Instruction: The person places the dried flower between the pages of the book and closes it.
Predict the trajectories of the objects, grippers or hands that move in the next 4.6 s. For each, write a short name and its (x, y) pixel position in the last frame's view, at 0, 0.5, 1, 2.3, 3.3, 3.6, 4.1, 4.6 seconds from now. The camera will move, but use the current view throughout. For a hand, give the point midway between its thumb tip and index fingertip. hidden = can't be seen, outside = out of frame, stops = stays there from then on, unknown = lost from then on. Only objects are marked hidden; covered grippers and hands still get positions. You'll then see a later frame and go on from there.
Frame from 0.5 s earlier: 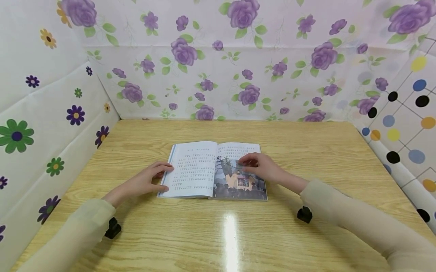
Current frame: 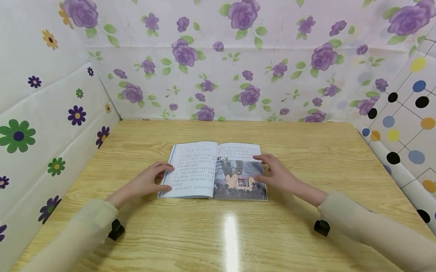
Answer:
illustrated book with white cover: (214, 171) (214, 171) (214, 171) (218, 168) (230, 169) (234, 169) (238, 169) (238, 173)
left hand: (172, 178) (172, 177) (171, 171) (192, 142) (219, 125) (230, 128) (251, 147) (253, 153)
right hand: (250, 166) (258, 176) (259, 175) (259, 175) (259, 176) (259, 180) stops

